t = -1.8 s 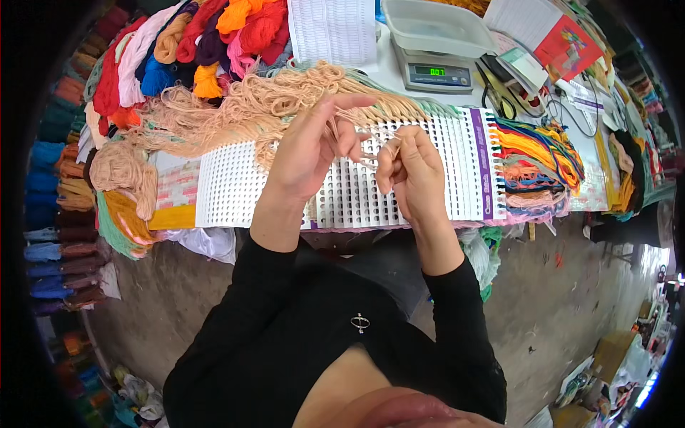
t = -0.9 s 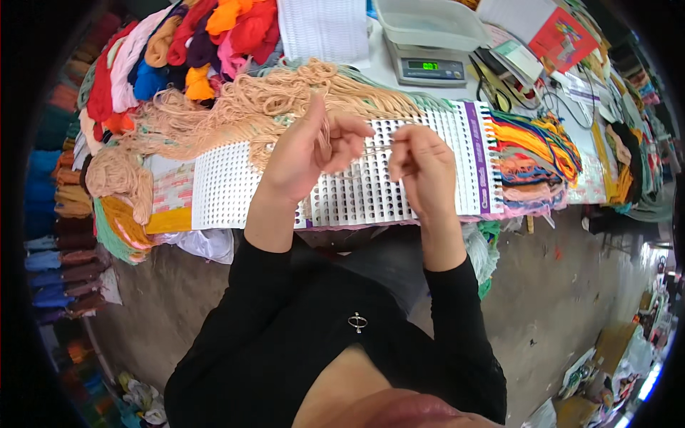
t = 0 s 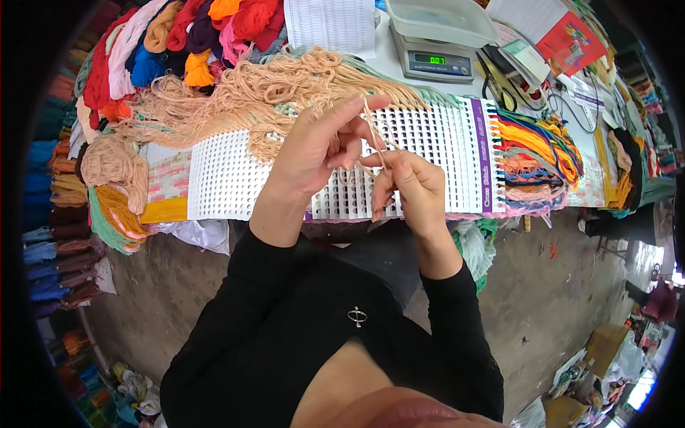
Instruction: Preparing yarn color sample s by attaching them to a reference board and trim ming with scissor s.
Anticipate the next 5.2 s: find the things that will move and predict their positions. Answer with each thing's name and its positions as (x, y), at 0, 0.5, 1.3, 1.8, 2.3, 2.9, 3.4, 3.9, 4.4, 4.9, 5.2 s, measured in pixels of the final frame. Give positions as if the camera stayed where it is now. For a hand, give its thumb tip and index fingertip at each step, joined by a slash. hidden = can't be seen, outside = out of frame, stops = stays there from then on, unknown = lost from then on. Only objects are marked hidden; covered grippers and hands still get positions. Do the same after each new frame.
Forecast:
bunch of peach yarn strands: (376, 137) (395, 142) (379, 134) (382, 156) (381, 137) (375, 129) (393, 144) (422, 138) (519, 158) (450, 67) (530, 124)
left hand: (351, 95)/(381, 106) (342, 88)/(398, 100) (336, 90)/(380, 97) (314, 84)/(379, 133) (360, 105)/(404, 120) (327, 88)/(374, 103) (284, 85)/(325, 147) (134, 107)/(131, 119) (121, 104)/(134, 84) (319, 92)/(319, 112) (317, 62)/(340, 65)
right hand: (402, 156)/(365, 162) (437, 133)/(417, 137) (408, 139)/(399, 144) (443, 133)/(422, 145) (371, 145)/(368, 149) (401, 140)/(393, 143) (444, 146)/(429, 161) (600, 154)/(598, 153) (588, 108)/(582, 113) unknown

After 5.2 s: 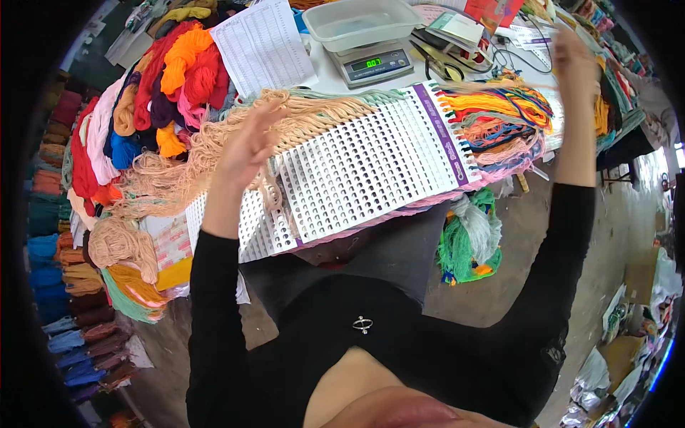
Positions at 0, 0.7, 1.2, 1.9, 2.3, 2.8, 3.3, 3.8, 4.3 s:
bunch of peach yarn strands: (471, 86) (387, 109) (384, 105) (374, 108) (368, 96) (369, 92) (344, 98) (341, 101) (343, 88)
left hand: (257, 109)/(279, 104) (382, 105)/(386, 112) (382, 108)/(385, 112) (360, 96)/(363, 103) (369, 93)/(377, 80) (340, 68)/(353, 73) (375, 103)/(373, 102) (369, 111)/(367, 109) (329, 87)/(329, 86)
right hand: (561, 39)/(553, 41) (392, 104)/(392, 105) (386, 103)/(387, 107) (384, 109)/(388, 104) (395, 101)/(396, 95) (384, 111)/(385, 107) (392, 107)/(399, 103) (383, 116)/(389, 105) (386, 115)/(380, 108)

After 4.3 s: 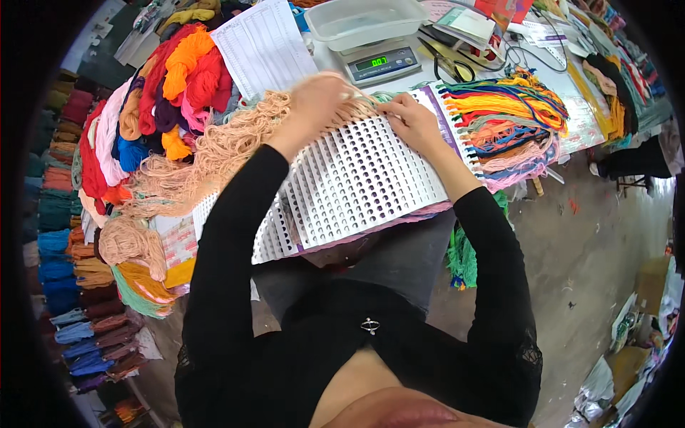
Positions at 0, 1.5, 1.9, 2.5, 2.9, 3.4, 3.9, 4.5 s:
bunch of peach yarn strands: (348, 88) (329, 114) stops
bunch of peach yarn strands: hidden (334, 161) (333, 164) (334, 168) (328, 190) (336, 174) (342, 122) (338, 120)
left hand: (333, 88)/(333, 86) (287, 83)/(339, 87) (284, 85)/(335, 92) (286, 86)/(338, 93) (293, 91)/(347, 126) (318, 103)/(366, 109) (298, 99)/(335, 98) (302, 99)/(336, 102)
right hand: (393, 117)/(387, 109) (376, 120)/(372, 130) (373, 124)/(369, 133) (365, 128)/(361, 143) (358, 152)/(349, 167) (344, 134)/(341, 137) (369, 119)/(364, 130) (360, 127)/(356, 139)

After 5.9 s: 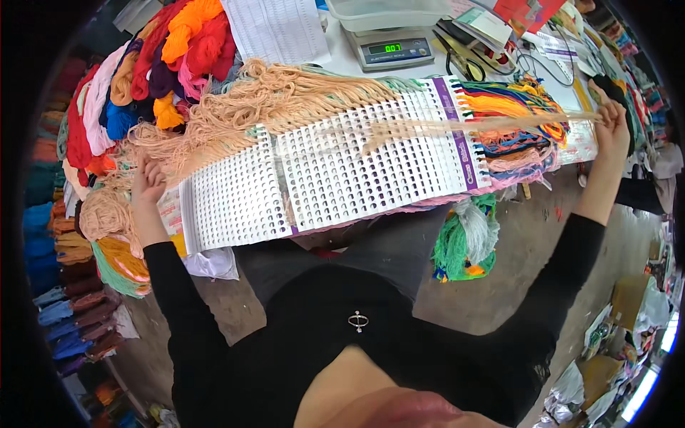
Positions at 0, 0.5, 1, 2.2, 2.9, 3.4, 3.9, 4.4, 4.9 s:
bunch of peach yarn strands: (471, 125) (553, 143) (502, 135) (413, 94) (415, 87) (377, 57) (324, 56) (380, 82) (396, 79)
left hand: (141, 154)/(145, 156) (164, 107)/(188, 91) (401, 81)/(411, 99) (400, 89)/(399, 94) (413, 66)/(421, 68) (322, 29)/(333, 33) (272, 28)/(274, 30) (392, 93)/(390, 94) (410, 90)/(403, 91)
right hand: (618, 103)/(614, 104) (571, 62)/(568, 51) (431, 93)/(429, 93) (421, 99)/(425, 93) (427, 94)/(428, 86) (414, 104)/(419, 94) stops

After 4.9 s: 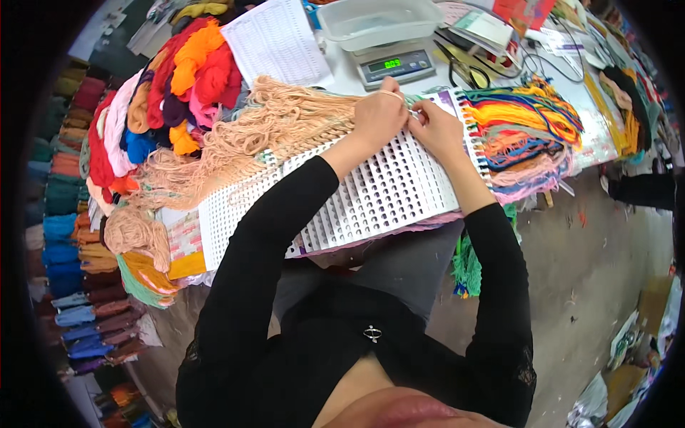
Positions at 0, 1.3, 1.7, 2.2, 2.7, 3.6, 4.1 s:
bunch of peach yarn strands: (390, 96) (392, 107) (400, 111) (402, 111) (402, 111) (378, 112) (379, 102)
left hand: (404, 106)/(397, 108) (395, 94)/(391, 94) (395, 109)/(395, 104) (396, 110)/(396, 108) (398, 108)/(395, 108) (369, 104)/(361, 104) (385, 106)/(381, 105)

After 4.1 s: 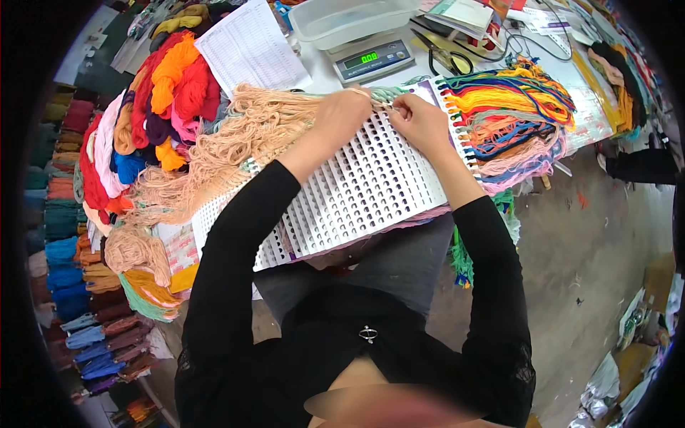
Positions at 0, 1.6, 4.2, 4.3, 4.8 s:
large peach yarn skein: (136, 249) (138, 249) (604, 261) (677, 238) (610, 272)
left hand: (367, 103)/(363, 102) (168, 261)/(165, 258) (652, 188)/(641, 189) (638, 190)/(628, 188) (578, 119)/(584, 101)
right hand: (395, 114)/(400, 107) (490, 82)/(491, 86) unknown

